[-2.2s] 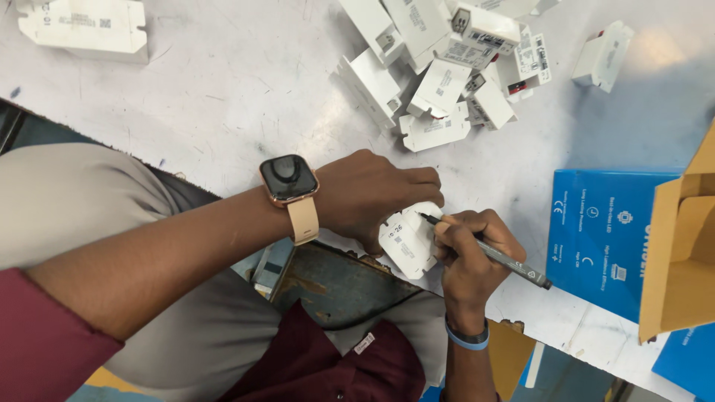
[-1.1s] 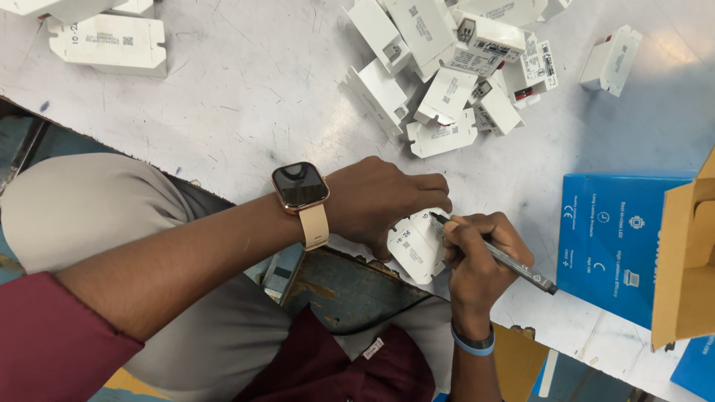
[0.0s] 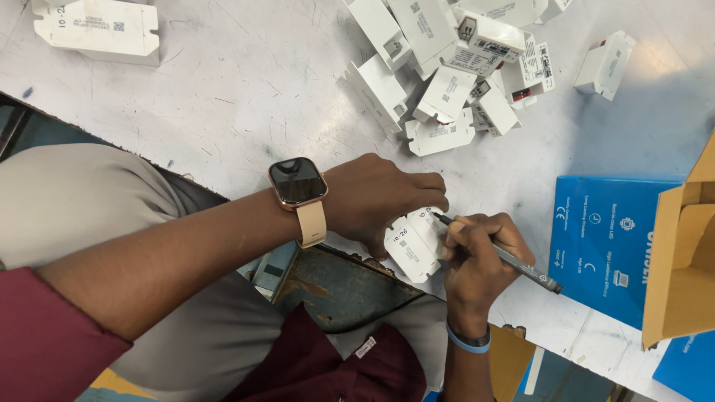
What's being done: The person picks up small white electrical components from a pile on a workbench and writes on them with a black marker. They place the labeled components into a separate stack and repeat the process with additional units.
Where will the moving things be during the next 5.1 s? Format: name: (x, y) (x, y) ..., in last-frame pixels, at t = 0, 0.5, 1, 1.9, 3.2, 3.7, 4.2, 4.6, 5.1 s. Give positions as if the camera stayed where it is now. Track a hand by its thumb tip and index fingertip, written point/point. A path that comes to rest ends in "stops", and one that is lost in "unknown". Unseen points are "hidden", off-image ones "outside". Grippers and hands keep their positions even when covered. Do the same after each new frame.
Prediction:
black marker pen: (497, 252) (496, 253) (515, 226) (492, 211) (495, 220) (493, 216) (484, 240) (474, 241) (471, 239)
pair of white LED drivers: (416, 243) (416, 243) (245, 37) (98, 8) outside outside stops
white LED driver: (98, 29) (98, 29) (98, 29) (98, 29) (98, 29) (141, 103) (121, 61) (80, 1) outside
left hand: (372, 260)/(439, 207) (373, 260)/(438, 207) (246, 131)/outside (82, 33)/outside (126, 61)/outside (132, 124)/(83, 90) (95, 83)/(71, 78) (89, 24)/(65, 15) (227, 36)/(194, 33)
right hand: (463, 222)/(462, 235) (469, 227)/(468, 239) (505, 216)/(506, 214) (480, 198)/(482, 200) (478, 203)/(480, 207) (477, 201)/(480, 204) (466, 215)/(468, 211) (452, 213)/(454, 211) (450, 212)/(452, 209)

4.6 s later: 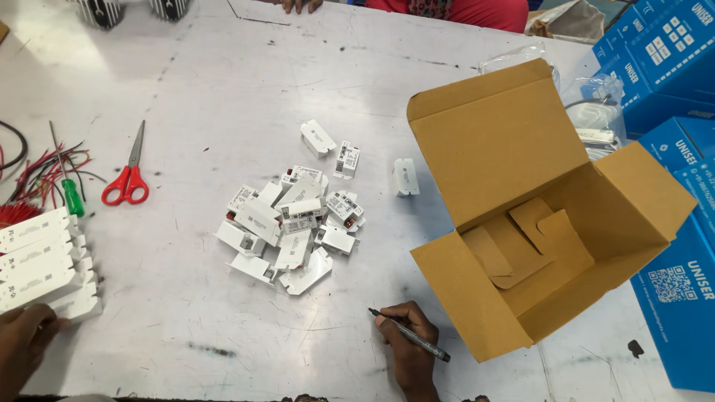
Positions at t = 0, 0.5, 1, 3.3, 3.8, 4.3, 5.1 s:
black marker pen: (411, 335) (408, 334) (418, 335) hidden hidden hidden (344, 345)
white LED driver: (69, 304) (50, 309) stops
pair of white LED drivers: hidden hidden hidden (315, 290) (303, 301) (318, 311) (320, 326)
left hand: (76, 315)/(60, 318) (154, 282)/(135, 290) (194, 281)/(200, 274) (324, 301)/(326, 289) (309, 290)/(294, 284) (316, 297)/(318, 282) (296, 315)/(302, 323)
right hand: (380, 320)/(382, 317) (378, 319)/(380, 316) (391, 309)/(383, 304) unknown

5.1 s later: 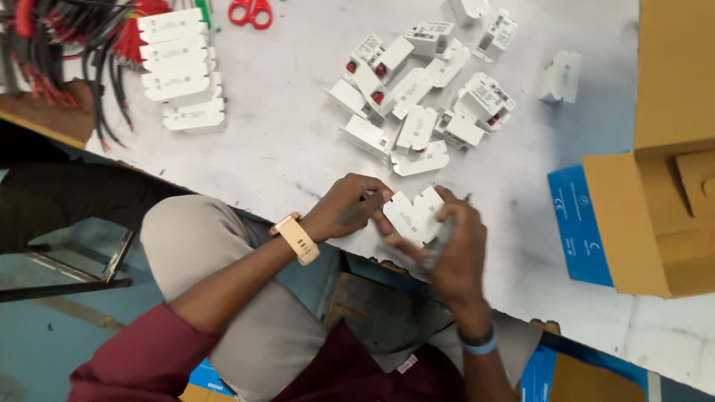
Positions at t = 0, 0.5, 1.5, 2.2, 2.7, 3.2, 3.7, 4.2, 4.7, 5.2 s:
black marker pen: (441, 240) (449, 250) (464, 270) (470, 276) (471, 275) (469, 272) (474, 273) (472, 269) (474, 266) (492, 263)
pair of white LED drivers: (416, 216) (494, 221) (428, 244) stops
left hand: (390, 197)/(391, 207) (384, 168)/(395, 173) (401, 271)/(440, 211) (401, 267)/(440, 213) (400, 268)/(440, 213) (402, 260)/(439, 212) (407, 266)/(442, 211) (405, 268)/(441, 212) stops
right hand: (396, 239)/(443, 219) (535, 231)/(484, 193) (434, 248)/(438, 238) (436, 256)/(439, 258) (438, 252)/(439, 257) (434, 249)/(439, 258) (442, 251)/(444, 256) (440, 248)/(443, 254) (444, 245)/(445, 250) (459, 235)/(461, 247)

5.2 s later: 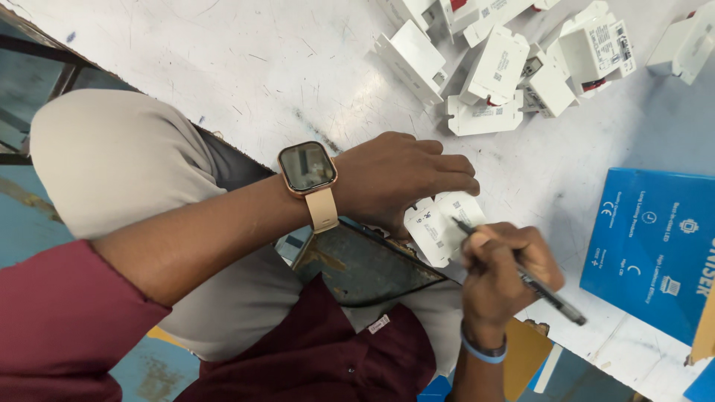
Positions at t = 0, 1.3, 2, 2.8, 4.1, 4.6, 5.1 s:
black marker pen: (520, 271) (516, 245) (522, 247) (524, 247) (510, 174) (505, 167) (514, 191)
pair of white LED drivers: (445, 227) (443, 227) (442, 228) (443, 229) outside outside outside
left hand: (401, 242)/(474, 190) (402, 238)/(472, 191) (404, 244)/(471, 191) (405, 244)/(474, 190) outside outside outside
right hand: (488, 226)/(485, 242) (487, 216)/(483, 223) (494, 213)/(489, 225) (499, 216)/(495, 229) (510, 176)/(518, 175) (507, 173)/(515, 172) unknown

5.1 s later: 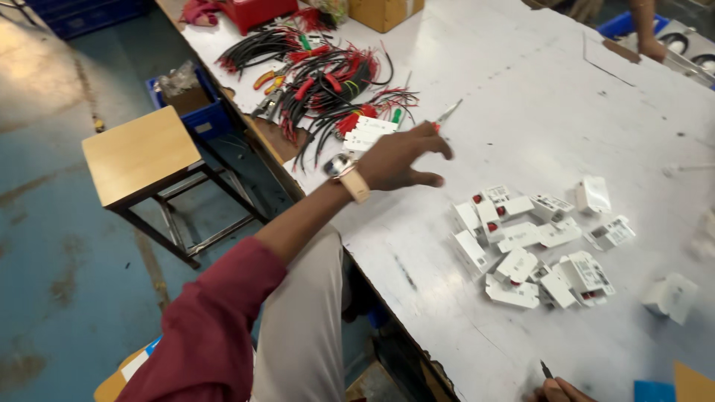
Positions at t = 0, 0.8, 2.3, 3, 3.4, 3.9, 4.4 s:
black marker pen: (555, 396) outside outside outside (519, 401) outside (485, 384)
pair of white LED drivers: hidden hidden (599, 360) (514, 368) (491, 366) (473, 373) (467, 353)
left hand: (434, 189)/(441, 161) (460, 253)/(482, 223) (420, 291)/(390, 270) (469, 346)/(446, 348) (476, 347)/(456, 349) (483, 369)/(461, 341) (417, 189)/(432, 182)

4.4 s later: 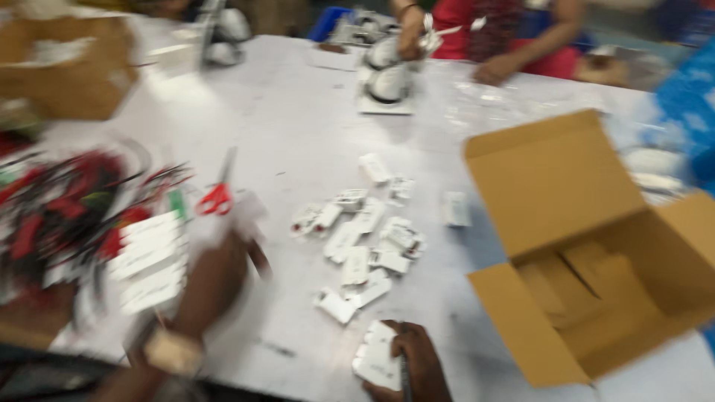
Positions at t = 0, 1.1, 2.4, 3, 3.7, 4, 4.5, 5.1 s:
black marker pen: (404, 369) hidden (408, 378) (418, 363) (435, 363) (434, 367) (412, 370) (413, 375)
pair of white LED drivers: (379, 355) (381, 321) (374, 356) (377, 364) (375, 361) (375, 361) (374, 361) (384, 368)
right hand: (371, 375)/(397, 353) (345, 327)/(374, 294) (367, 394)/(400, 365) (390, 330)/(407, 335) (412, 337)/(418, 343) (413, 337)/(415, 344) (385, 347)/(400, 344) (391, 346)/(404, 341)

